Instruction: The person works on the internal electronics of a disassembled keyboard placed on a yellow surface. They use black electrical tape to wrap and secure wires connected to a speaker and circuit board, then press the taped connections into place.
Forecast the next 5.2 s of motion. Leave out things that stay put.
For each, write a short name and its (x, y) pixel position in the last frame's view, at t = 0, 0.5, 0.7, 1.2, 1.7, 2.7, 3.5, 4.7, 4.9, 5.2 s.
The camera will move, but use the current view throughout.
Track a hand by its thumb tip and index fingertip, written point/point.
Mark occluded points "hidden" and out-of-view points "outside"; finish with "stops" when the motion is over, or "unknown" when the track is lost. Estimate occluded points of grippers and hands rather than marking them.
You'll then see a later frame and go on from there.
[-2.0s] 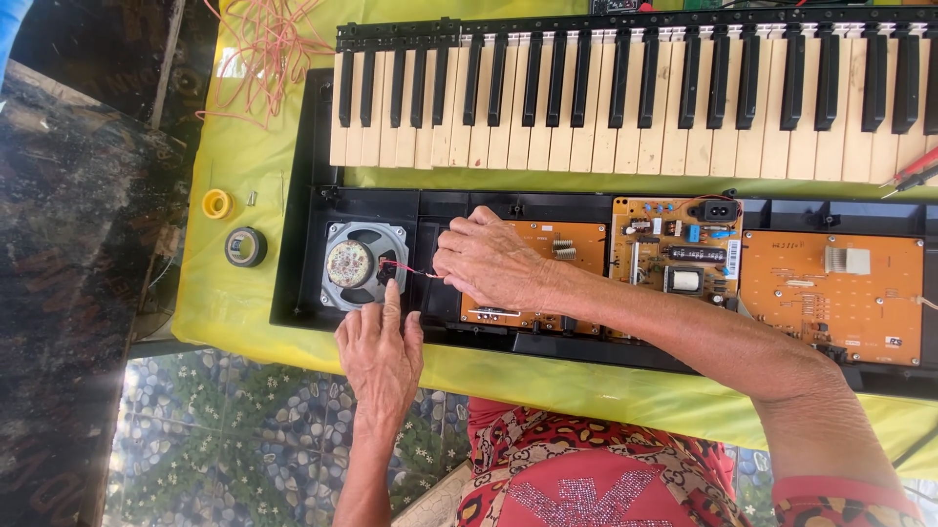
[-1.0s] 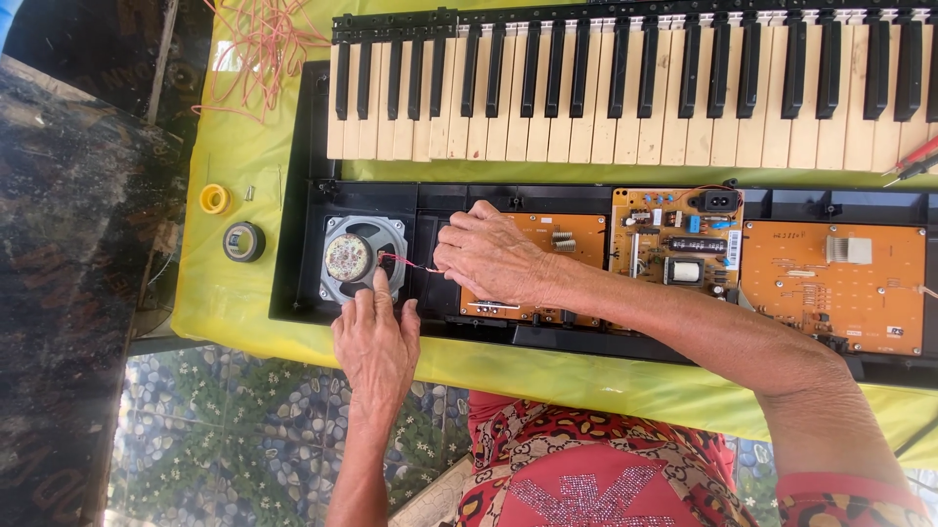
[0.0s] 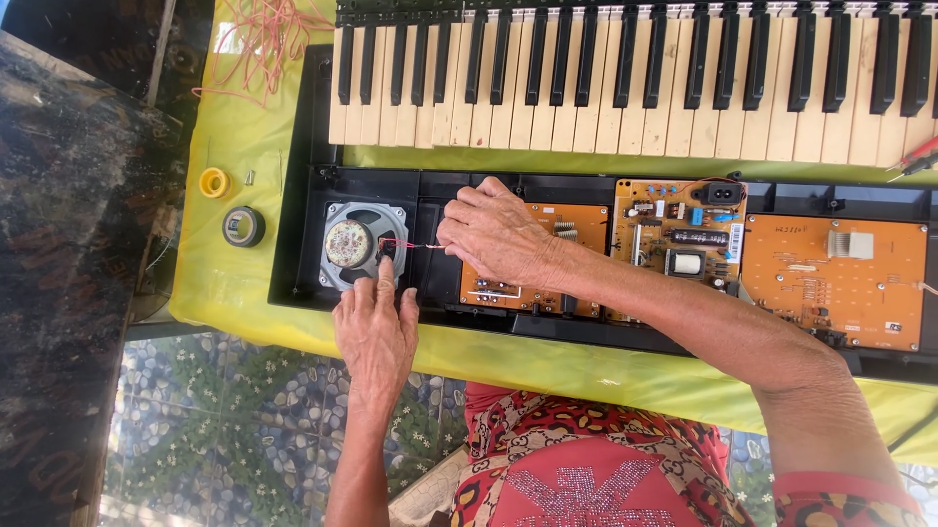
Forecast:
left hand: (410, 288)/(388, 261) (407, 285)/(380, 256) (400, 284)/(380, 253) (401, 287)/(388, 255) (424, 277)/(394, 245) (425, 275)/(386, 241) (431, 277)/(390, 243) (428, 276)/(389, 248) (417, 281)/(392, 251) (429, 280)/(391, 252)

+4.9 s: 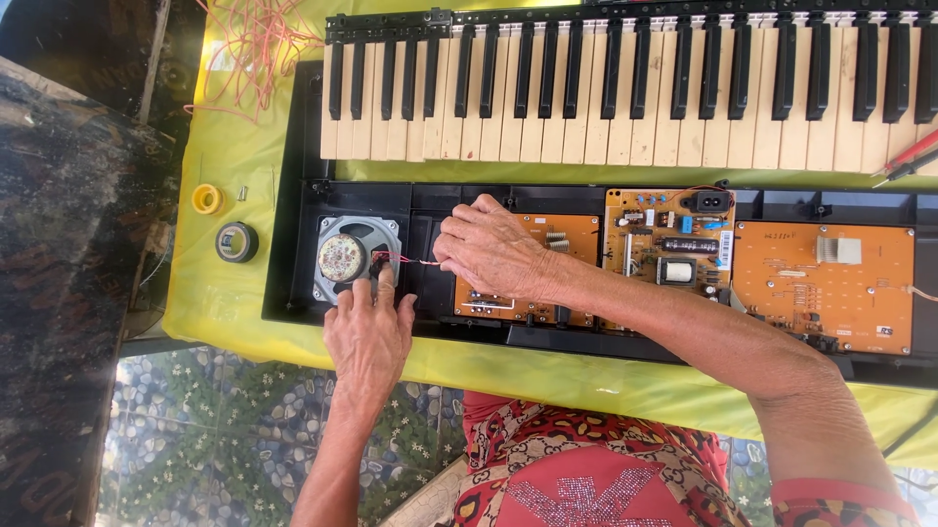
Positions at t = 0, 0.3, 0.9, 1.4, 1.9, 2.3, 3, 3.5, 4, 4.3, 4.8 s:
red and white twisted speaker wire: (419, 262) (417, 263) (418, 262) (399, 257) (407, 236) stops
left hand: (411, 294)/(385, 265) (422, 293)/(384, 266) (404, 302)/(383, 281) (398, 302)/(381, 283) (387, 303)/(370, 277) (390, 301)/(375, 279) (384, 307)/(378, 284) (380, 299)/(373, 274) (381, 300)/(377, 270) (379, 296)/(375, 272) (382, 284)/(375, 275)
right hand: (435, 266)/(451, 257) (434, 265)/(451, 257) (439, 262)/(457, 258) (429, 267)/(422, 246) (406, 325)/(390, 273) (407, 324)/(388, 264) (375, 298)/(375, 279) (384, 300)/(380, 276) (384, 304)/(376, 273) (388, 304)/(378, 272) (399, 309)/(383, 275)

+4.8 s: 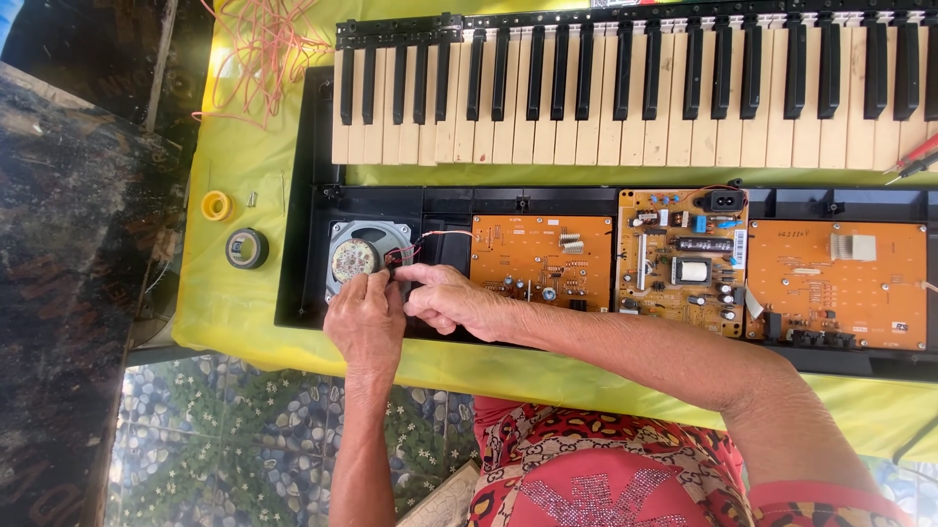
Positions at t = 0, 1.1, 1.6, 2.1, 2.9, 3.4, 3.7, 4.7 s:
left hand: (393, 286)/(387, 277) (386, 288)/(388, 278) (387, 295)/(390, 272) (381, 296)/(385, 271) (376, 286)/(384, 273) (380, 276)/(381, 278) (380, 270)/(378, 283) (386, 261)/(380, 278)
right hand: (413, 310)/(395, 276) (418, 332)/(400, 264) (423, 324)/(402, 262) (400, 317)/(390, 272) (408, 295)/(394, 271) (415, 305)/(396, 275) (420, 309)/(400, 285) (538, 332)/(506, 327)

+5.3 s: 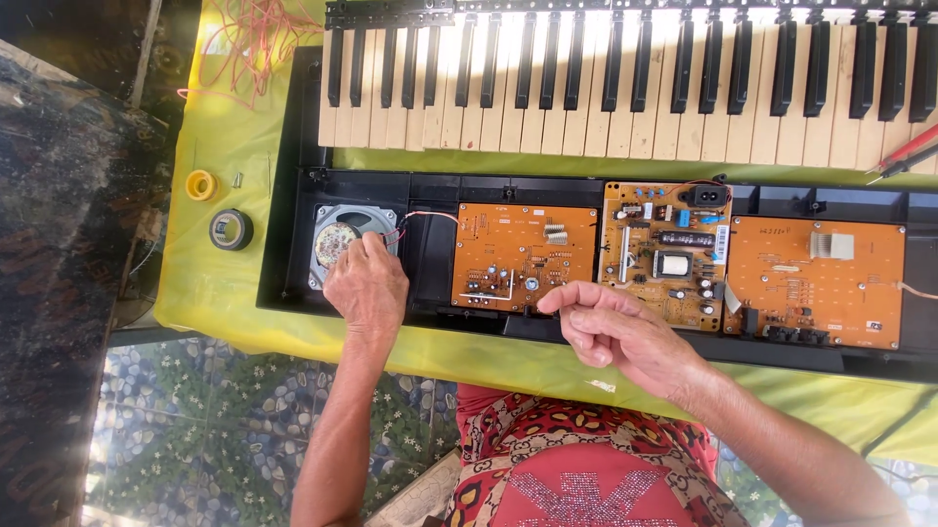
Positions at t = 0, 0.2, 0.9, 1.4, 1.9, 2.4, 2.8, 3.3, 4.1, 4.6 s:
left hand: (375, 245)/(377, 254) (370, 246)/(375, 257) (364, 265)/(373, 254) (373, 245)/(377, 257) (372, 242)/(376, 258) (378, 251)/(367, 267) (368, 257)/(371, 272) (368, 263)/(368, 260) (365, 269)/(368, 268) (360, 274)/(361, 265)
right hand: (576, 314)/(545, 305) (584, 319)/(552, 306) (590, 310)/(561, 297) (594, 307)/(567, 294) (598, 305)/(572, 292) (603, 305)/(576, 292) (607, 308)/(587, 300) (612, 305)/(593, 298) stops

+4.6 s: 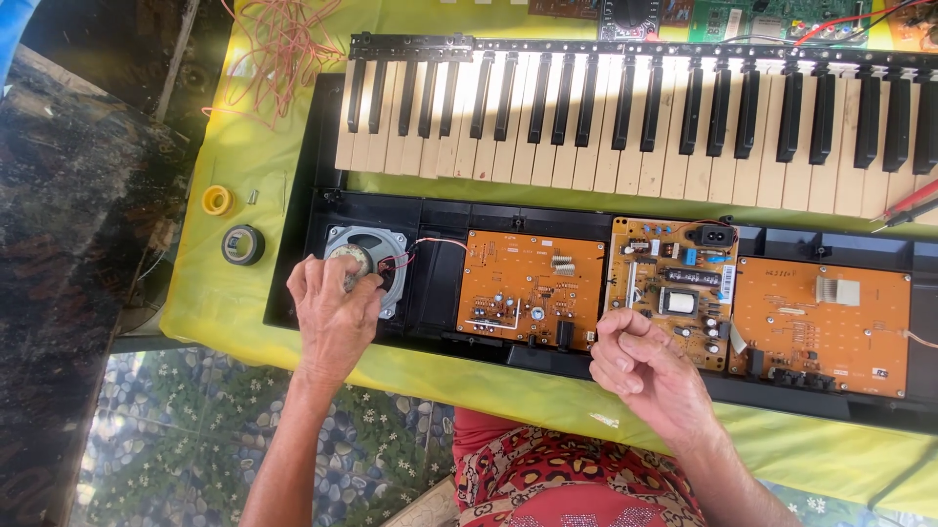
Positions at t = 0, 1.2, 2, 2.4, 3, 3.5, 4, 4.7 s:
left hand: (374, 285)/(376, 277) (390, 322)/(375, 293) (416, 329)/(374, 295) (421, 325)/(370, 291) (414, 315)/(382, 281) (375, 295)/(379, 283) (374, 290)/(381, 288) (378, 305)/(379, 284)

